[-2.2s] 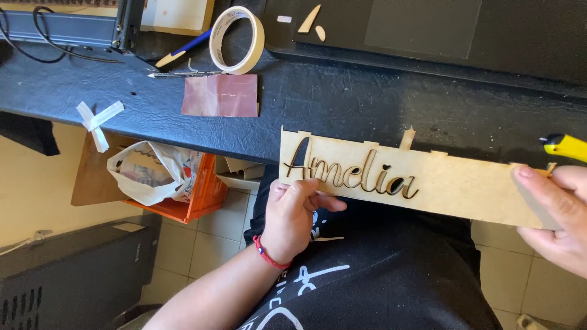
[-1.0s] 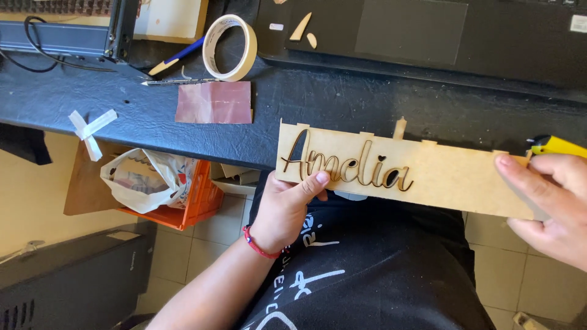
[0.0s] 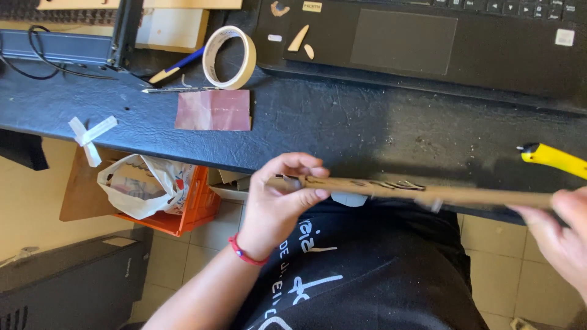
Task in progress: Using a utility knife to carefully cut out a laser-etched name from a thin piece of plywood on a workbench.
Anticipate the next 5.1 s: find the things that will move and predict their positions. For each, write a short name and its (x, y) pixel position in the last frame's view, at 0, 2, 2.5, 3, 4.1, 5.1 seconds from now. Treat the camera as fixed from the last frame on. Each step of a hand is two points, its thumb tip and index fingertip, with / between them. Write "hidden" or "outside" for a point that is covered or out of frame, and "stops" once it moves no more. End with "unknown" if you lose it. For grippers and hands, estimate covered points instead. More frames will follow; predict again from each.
plywood strip with laser-cut name: (463, 195) (428, 167) (446, 170) (451, 166) (460, 172) (443, 170)
yellow utility knife: (564, 160) (522, 174) (392, 191) (397, 179) (398, 174) (373, 181)
left hand: (327, 192)/(318, 167) (310, 179)/(308, 142) (315, 192)/(319, 125) (316, 180)/(324, 159) (319, 185)/(329, 153) (315, 173)/(318, 147)

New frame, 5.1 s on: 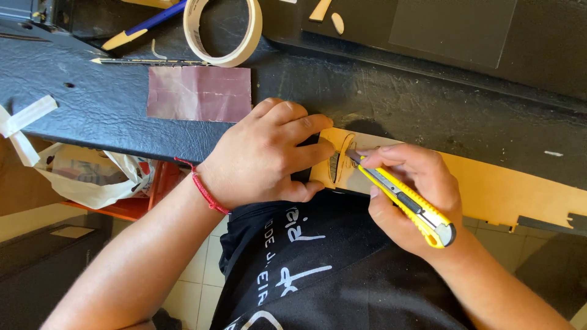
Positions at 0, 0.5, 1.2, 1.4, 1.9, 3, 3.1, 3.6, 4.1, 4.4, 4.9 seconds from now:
plywood strip with laser-cut name: (486, 191) (480, 191) (490, 194) (506, 191) (502, 186) (508, 187) (506, 185) (495, 160) (476, 166) (463, 159) (456, 155)
yellow utility knife: (404, 199) (404, 193) (431, 214) (436, 220) (416, 219) (417, 215) (416, 214) (490, 215) (406, 217) (394, 219) (388, 217)
left hand: (325, 180)/(330, 149) (327, 191)/(337, 130) (332, 193)/(334, 139) (332, 194)/(335, 149) (337, 184)/(343, 148) (342, 172)/(351, 153) (350, 198)/(352, 149) (349, 184)/(350, 145) (349, 182)/(351, 146) (348, 170)/(347, 148) (347, 173)/(345, 148)
right hand: (373, 187)/(385, 153) (374, 178)/(369, 155) (394, 201)/(387, 181) (392, 203)/(394, 174) (399, 190)/(392, 178) (401, 191)/(396, 180) (399, 190)/(395, 178) (441, 197)/(432, 182) (369, 188)/(366, 181) (369, 181)/(366, 181) (368, 181)/(364, 183)

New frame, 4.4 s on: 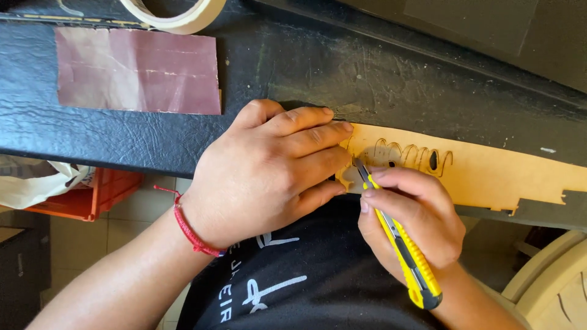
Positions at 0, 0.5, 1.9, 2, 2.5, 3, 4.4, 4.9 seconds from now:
plywood strip with laser-cut name: (495, 179) (485, 172) stops
yellow utility knife: (399, 238) (391, 233) (404, 233) (401, 231) (393, 233) (398, 233) (389, 239) (379, 237)
right hand: (368, 190)/(366, 192) (366, 191)/(363, 195) (369, 194)/(371, 200) (368, 190)/(368, 199) (370, 186)/(362, 201) (367, 192)/(368, 201) (361, 188)/(359, 200) (354, 189)/(355, 196)

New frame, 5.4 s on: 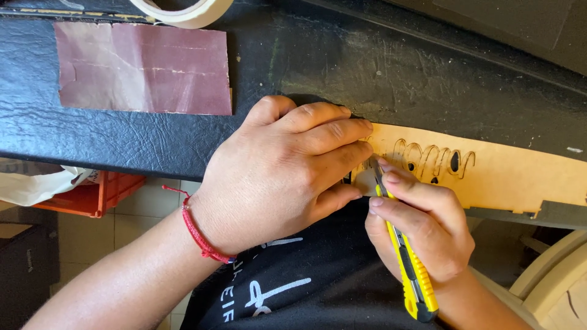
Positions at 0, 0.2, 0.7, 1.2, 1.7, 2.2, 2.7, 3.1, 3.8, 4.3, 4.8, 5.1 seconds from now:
plywood strip with laser-cut name: (515, 181) (514, 180) (516, 183) (520, 183) (541, 197) (537, 217) (490, 202) (546, 227) outside outside outside (573, 192)
yellow utility knife: (404, 246) (402, 244) (403, 252) (385, 254) outside outside outside stops
left hand: (361, 190)/(369, 146) (362, 190)/(368, 146) (361, 188)/(372, 145) (362, 188)/(365, 148) (342, 212)/(365, 142) (341, 219)/(355, 191) (329, 209)/(351, 181) (327, 213)/(341, 193) (359, 136)/(332, 142) (373, 160)/(369, 127) (387, 182)/(396, 145) (378, 175)/(384, 153)
right hand: (376, 186)/(376, 201) (378, 187)/(375, 200) (377, 188)/(369, 206) (369, 198)/(363, 204) (570, 172)/(557, 175) (572, 151)/(572, 120) (487, 216)/(505, 194) (384, 226)/(382, 179) (470, 140)/(470, 107) (478, 143)/(476, 112) (387, 206)/(458, 127) (382, 190)/(442, 125)

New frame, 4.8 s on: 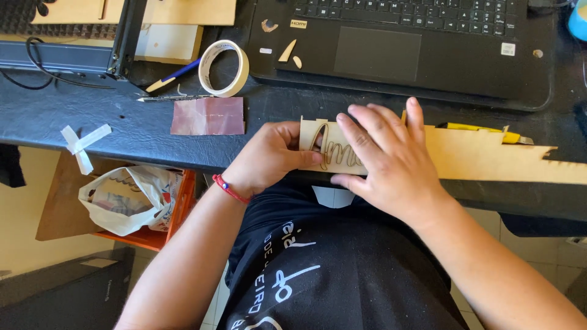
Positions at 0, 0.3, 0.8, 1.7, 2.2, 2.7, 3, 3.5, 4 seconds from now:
left hand: (323, 159)/(331, 141) (323, 159)/(330, 150) (335, 157)/(328, 154) (333, 160)/(327, 154) (322, 169)/(318, 153) (323, 168)/(327, 151) (313, 170)/(312, 162) (313, 168)/(317, 158) (319, 159)/(312, 162)
right hand: (335, 181)/(341, 118) (334, 174)/(341, 122) (331, 165)/(340, 123) (324, 166)/(336, 123) (335, 171)/(340, 119) stops

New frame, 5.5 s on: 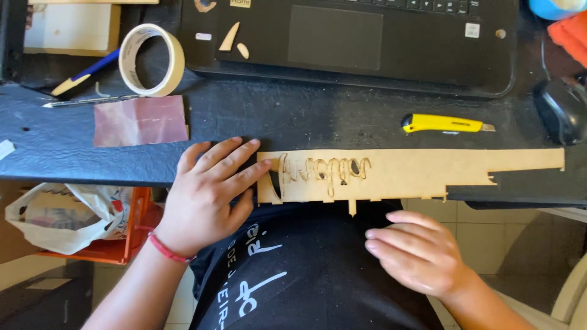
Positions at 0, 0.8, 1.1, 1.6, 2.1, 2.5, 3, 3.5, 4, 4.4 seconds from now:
plywood strip with laser-cut name: (404, 174) (419, 170) (406, 156) (397, 155) (397, 156) (396, 152) (393, 152) (391, 150) (389, 179) (388, 180)
left hand: (252, 186)/(270, 161) (299, 182)/(314, 181) (300, 160)/(311, 147) (296, 154)/(309, 142) (322, 156)/(302, 157) (320, 148)/(305, 153) (292, 159)/(311, 146) (295, 153)/(284, 146) (288, 163)/(288, 172) (282, 163)/(286, 175)
right hand: (371, 253)/(370, 247) (438, 169)/(439, 171) (428, 143)/(431, 127) (423, 141)/(428, 129) (423, 140)/(427, 133) (423, 137)/(430, 135) (422, 138)/(430, 135) (422, 138)/(429, 136) (416, 185)/(420, 191) (418, 189)/(419, 195)

